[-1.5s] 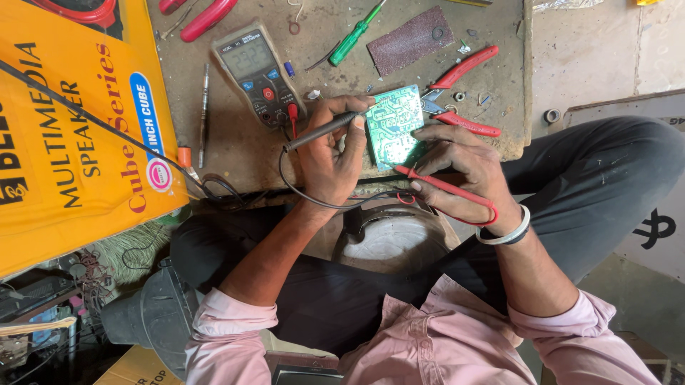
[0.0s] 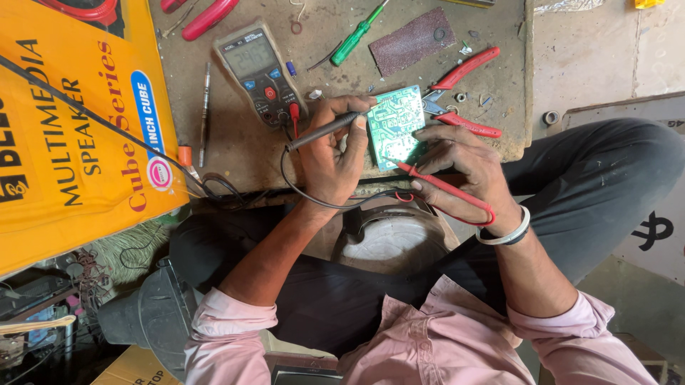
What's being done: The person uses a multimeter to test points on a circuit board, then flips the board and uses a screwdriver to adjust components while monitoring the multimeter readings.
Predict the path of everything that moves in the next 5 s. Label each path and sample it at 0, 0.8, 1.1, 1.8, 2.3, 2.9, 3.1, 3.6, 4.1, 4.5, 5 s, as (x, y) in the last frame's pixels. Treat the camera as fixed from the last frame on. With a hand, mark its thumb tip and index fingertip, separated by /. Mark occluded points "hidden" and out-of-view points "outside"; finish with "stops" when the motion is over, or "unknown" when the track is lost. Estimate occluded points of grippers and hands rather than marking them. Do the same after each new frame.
red multimeter probe: (441, 185) (449, 179) (449, 180) (449, 182) (448, 183) (447, 182) (447, 185) (452, 185) (461, 175) (452, 178) (451, 178)
right hand: (415, 185)/(429, 176) (418, 172)/(434, 165) (418, 173)/(434, 168) (417, 175)/(435, 169) (418, 176)/(435, 170) (418, 176)/(434, 171) (418, 178)/(436, 174) (421, 180)/(435, 178) (428, 167)/(445, 161) (422, 170)/(441, 164) (423, 171)/(441, 165)

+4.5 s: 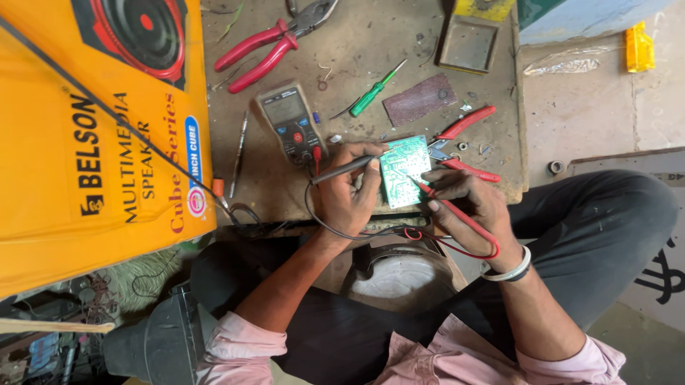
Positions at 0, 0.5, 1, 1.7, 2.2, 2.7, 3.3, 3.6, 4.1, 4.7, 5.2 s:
small circuit board: (407, 171) (407, 172) (408, 172) (405, 169) (362, 155) (410, 161) (415, 168) (412, 167) (411, 167) (408, 167) (421, 200)
red multimeter probe: (455, 211) (455, 211) (454, 212) (461, 163) stops
black multimeter probe: (342, 169) (344, 169) (344, 170) (341, 168) (375, 250) (428, 257) (412, 230) (410, 226) (411, 226) (410, 230) (415, 270)
green screwdriver: (371, 94) (371, 94) (371, 94) (371, 94) (418, 49) (522, 141) (490, 195) (475, 199) (470, 202) (535, 175) (478, 198)
left hand: (375, 162)/(377, 151) (375, 164)/(378, 153) (376, 163)/(379, 153) (372, 161)/(375, 150) (399, 190)/(399, 181) (444, 217)/(437, 210) (412, 191)/(409, 154) (422, 196)/(411, 152) (421, 193)/(408, 152) (421, 195)/(406, 156) (433, 214)/(422, 197)
right hand: (429, 204)/(446, 199) (430, 205)/(447, 200) (429, 207)/(444, 199) (412, 102)/(390, 66) (424, 68)/(427, 43) (502, 152)/(533, 121) (471, 190)/(478, 182) (453, 193)/(461, 185) (450, 196)/(459, 190) (508, 171)/(521, 169) (439, 211)/(459, 177)

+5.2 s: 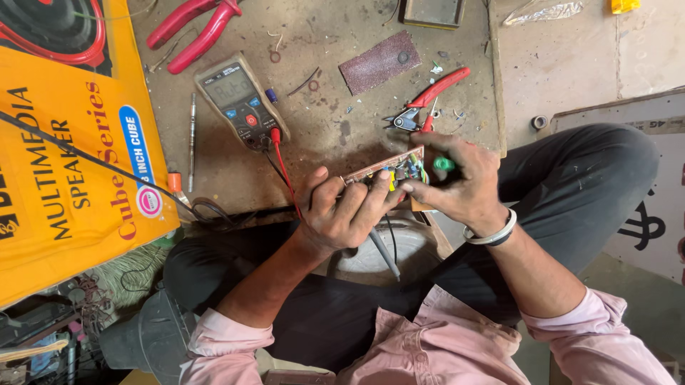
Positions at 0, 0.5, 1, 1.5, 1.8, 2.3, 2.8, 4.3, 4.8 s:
small circuit board: (385, 173) (385, 171) (386, 171) (389, 179) (386, 179) (385, 177) (385, 177) (342, 181) (375, 186)
black multimeter probe: (382, 248) (385, 246) (383, 255) (381, 269) (382, 271) (379, 269) (382, 269) hidden hidden
green screwdriver: (442, 166) (435, 169) (431, 166) (425, 171) (417, 171) (414, 170) (416, 168) (379, 168) (404, 169)
left hand: (399, 187)/(384, 170) (399, 188)/(385, 170) (398, 188)/(388, 176) (388, 200)/(393, 191) (393, 192)/(387, 194) (394, 190)/(384, 192) (396, 190)/(384, 191) (372, 188)/(361, 172) unknown
right hand: (406, 183)/(423, 145) (402, 185)/(422, 160) (403, 183)/(419, 156) (406, 191)/(421, 162) (403, 190)/(415, 157) (403, 186)/(414, 165) (403, 186)/(414, 162) (368, 196)/(372, 172) (389, 204)/(392, 170)

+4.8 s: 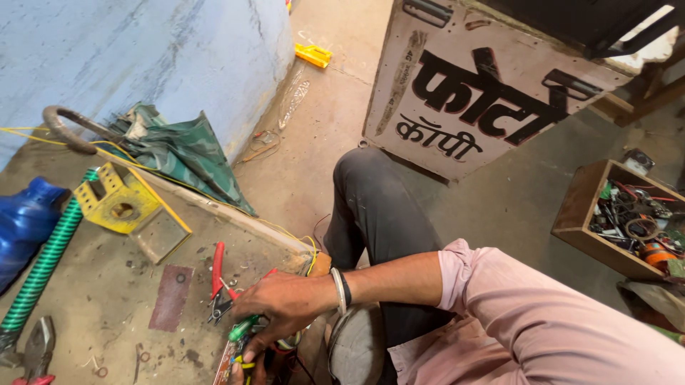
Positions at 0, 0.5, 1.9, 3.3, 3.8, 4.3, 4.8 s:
small circuit board: (236, 361) (220, 359) (230, 355) (207, 329) (217, 340) stops
black multimeter probe: hidden hidden hidden (238, 377) outside outside outside
green screwdriver: (243, 327) (240, 326) (244, 319) (245, 294) (248, 301) (245, 310) (243, 305)
right hand: (253, 361)/(242, 333) (247, 353)/(240, 325) (245, 344)/(231, 321) (233, 321)/(214, 299) (237, 331)/(218, 306) stops

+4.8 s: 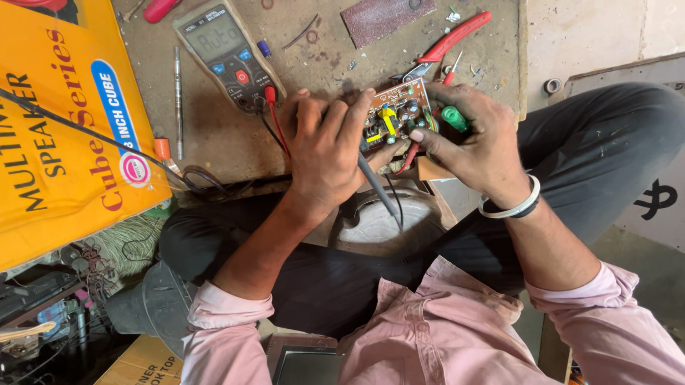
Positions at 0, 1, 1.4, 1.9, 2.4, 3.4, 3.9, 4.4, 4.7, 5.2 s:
small circuit board: (394, 113) (388, 101) (388, 96) (390, 97) (377, 107) (372, 111) stops
black multimeter probe: (377, 187) (365, 183) (362, 190) (364, 189) (370, 189) (362, 189) (364, 184) (363, 181) stops
green screwdriver: (454, 118) (461, 114) (458, 114) (466, 113) (487, 130) (431, 167) (431, 172) (425, 178) stops
left hand: (399, 145)/(368, 90) (390, 132)/(364, 94) (379, 133)/(379, 112) (379, 133)/(376, 115) (391, 151)/(369, 93) (371, 146)/(349, 93) (374, 143)/(343, 110) (372, 144)/(343, 107) (374, 145)/(341, 109) (375, 144)/(335, 107)
right hand: (415, 135)/(427, 87) (424, 119)/(434, 82) (424, 123)/(435, 81) (442, 114)/(440, 91) (450, 129)/(447, 114) (403, 160)/(397, 145) (402, 160)/(396, 149) (402, 164)/(390, 149) stops

